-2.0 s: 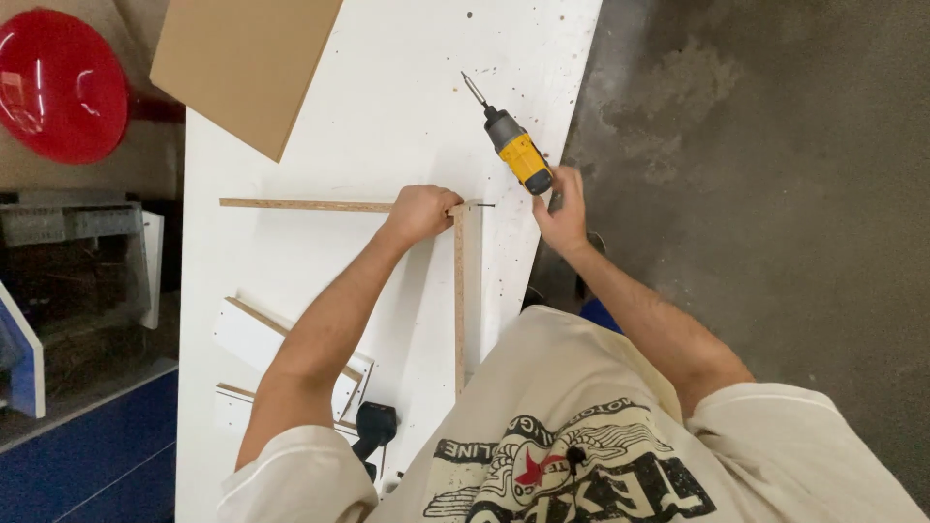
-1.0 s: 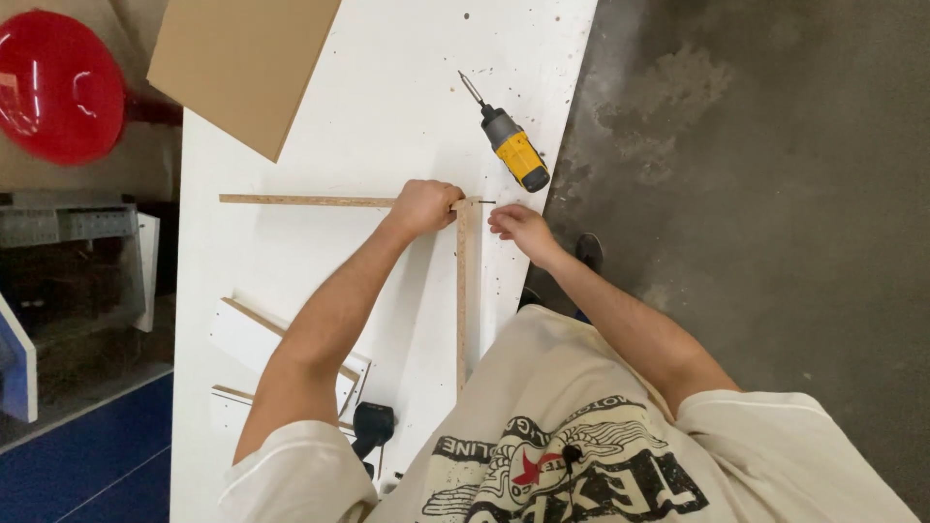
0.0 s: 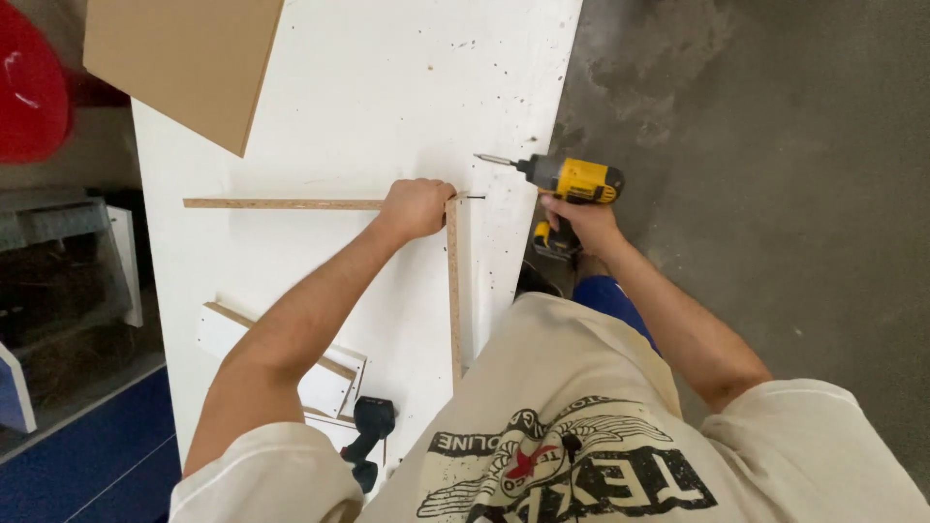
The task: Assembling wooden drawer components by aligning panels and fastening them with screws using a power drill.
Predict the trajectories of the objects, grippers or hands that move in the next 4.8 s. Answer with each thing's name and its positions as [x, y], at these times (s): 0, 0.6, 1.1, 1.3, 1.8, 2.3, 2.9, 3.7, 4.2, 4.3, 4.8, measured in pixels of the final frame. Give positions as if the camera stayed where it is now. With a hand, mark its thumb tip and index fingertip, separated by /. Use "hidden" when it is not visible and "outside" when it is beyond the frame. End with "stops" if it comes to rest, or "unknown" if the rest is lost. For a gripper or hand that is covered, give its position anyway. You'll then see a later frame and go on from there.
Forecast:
yellow and black cordless drill: [575, 182] [584, 229] [581, 232] [573, 231] [565, 229] [564, 229] [559, 234] [564, 226] stops
right hand: [539, 195]/[557, 227] [557, 241]/[568, 254] [553, 246]/[563, 256] [547, 244]/[554, 255] [538, 241]/[546, 257] [537, 243]/[539, 252] [536, 243]/[529, 249] [535, 242]/[540, 252] [534, 240]/[542, 255] [536, 241]/[544, 252] [528, 241]/[542, 266]

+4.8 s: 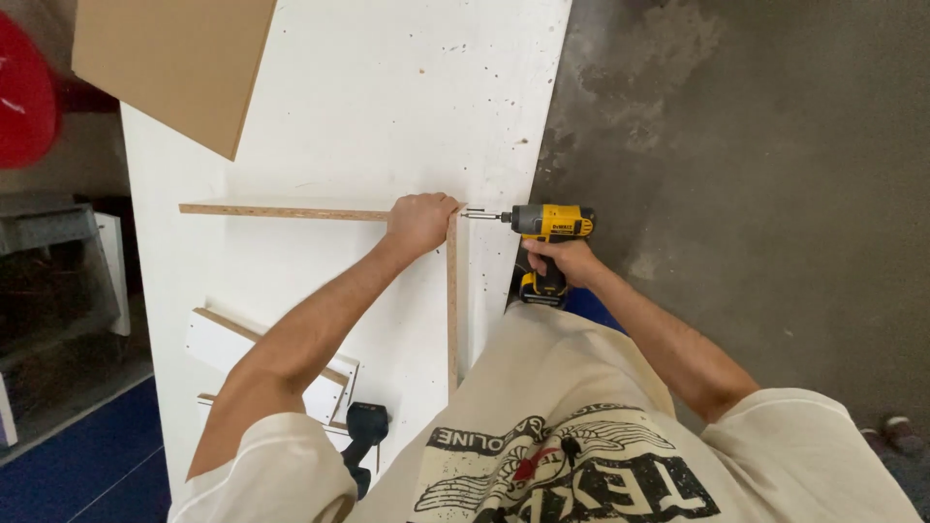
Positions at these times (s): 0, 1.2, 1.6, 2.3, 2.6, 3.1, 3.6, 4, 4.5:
yellow and black cordless drill: [552, 227] [553, 225] [541, 258] [495, 141] stops
white chipboard panel with protruding screws: [456, 304] [456, 304] [456, 304] [456, 304] [456, 304] [458, 305] [460, 310] [456, 309] [466, 329]
left hand: [445, 215]/[449, 214] [442, 216]/[449, 209] [436, 219]/[445, 209] [440, 225]/[455, 208] [437, 230]/[454, 210] [434, 230]/[451, 208] [442, 216]/[454, 201] [437, 219]/[448, 203] [436, 223]/[447, 206]
right hand: [518, 241]/[532, 266] [523, 241]/[530, 248] [528, 267]/[530, 264] [487, 156]/[497, 126] [499, 201]/[484, 199] [481, 192]/[457, 201] [470, 250]/[467, 209] [471, 252]/[458, 213] [475, 154]/[488, 126]

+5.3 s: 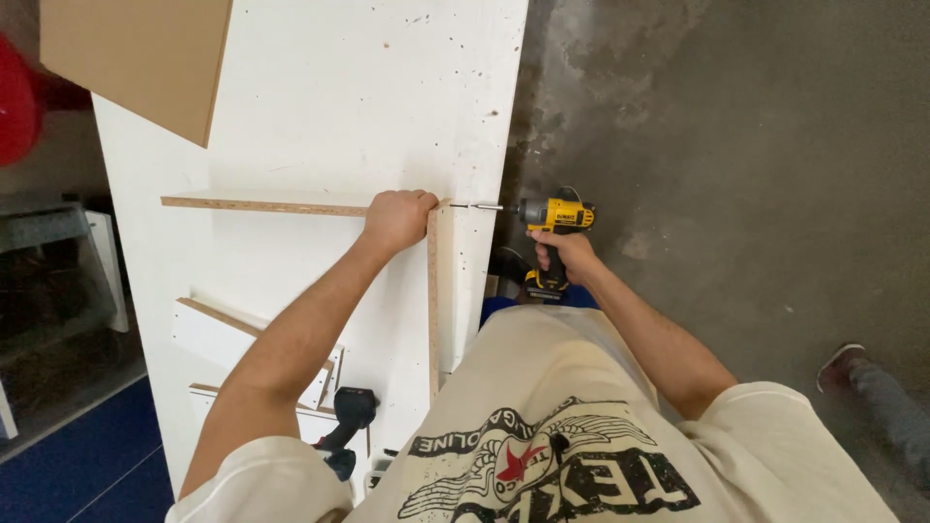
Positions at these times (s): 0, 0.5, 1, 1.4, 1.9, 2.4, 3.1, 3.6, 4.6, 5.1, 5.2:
yellow and black cordless drill: [557, 221] [555, 221] [550, 222] [546, 217] [543, 218] [539, 220] [535, 224] [531, 271] outside stops
long white chipboard panel: [296, 206] [300, 210] [296, 214] [294, 215] [298, 213] [298, 210] [297, 214] [286, 226] [265, 222] [273, 238] [273, 244]
white chipboard panel with protruding screws: [439, 304] [439, 304] [439, 304] [439, 304] [439, 304] [439, 304] [439, 304] [439, 304] [443, 317] stops
left hand: [420, 216]/[429, 208] [420, 215]/[429, 207] [425, 211]/[433, 205] [428, 211]/[434, 205] [426, 211]/[434, 207] [429, 212]/[435, 209] [428, 213]/[435, 210] [428, 214]/[437, 207] [454, 229]/[424, 234] [456, 237]/[453, 242] [455, 236]/[453, 241]
right hand: [528, 229]/[542, 245] [528, 232]/[537, 246] [523, 234]/[533, 242] [521, 230]/[530, 241] [516, 232]/[528, 242] [513, 231]/[523, 243] [506, 234]/[521, 249] [512, 270]/[517, 284] outside [467, 242]/[425, 208] [474, 244]/[436, 207]

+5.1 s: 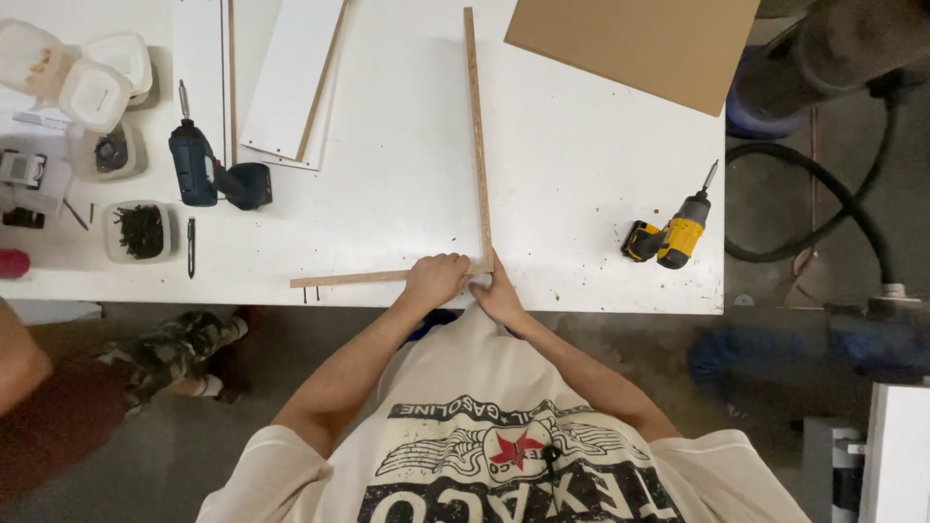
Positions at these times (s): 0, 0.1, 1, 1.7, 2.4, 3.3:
long white chipboard panel: [478, 139] [474, 140] [446, 135] [490, 65] [520, 37] [489, 38]
white chipboard panel with protruding screws: [389, 276] [388, 276] [386, 276] [488, 236] [538, 201] [512, 190]
left hand: [466, 274]/[459, 270] [467, 273]/[460, 270] [308, 255]/[300, 264] [431, 290]/[427, 274] [484, 264]/[471, 253] [292, 171]/[291, 159]
right hand: [469, 287]/[488, 246] [469, 294]/[490, 255] [459, 230]/[485, 224] [547, 145]/[558, 133] [574, 106]/[598, 71] [387, 228]/[393, 229]

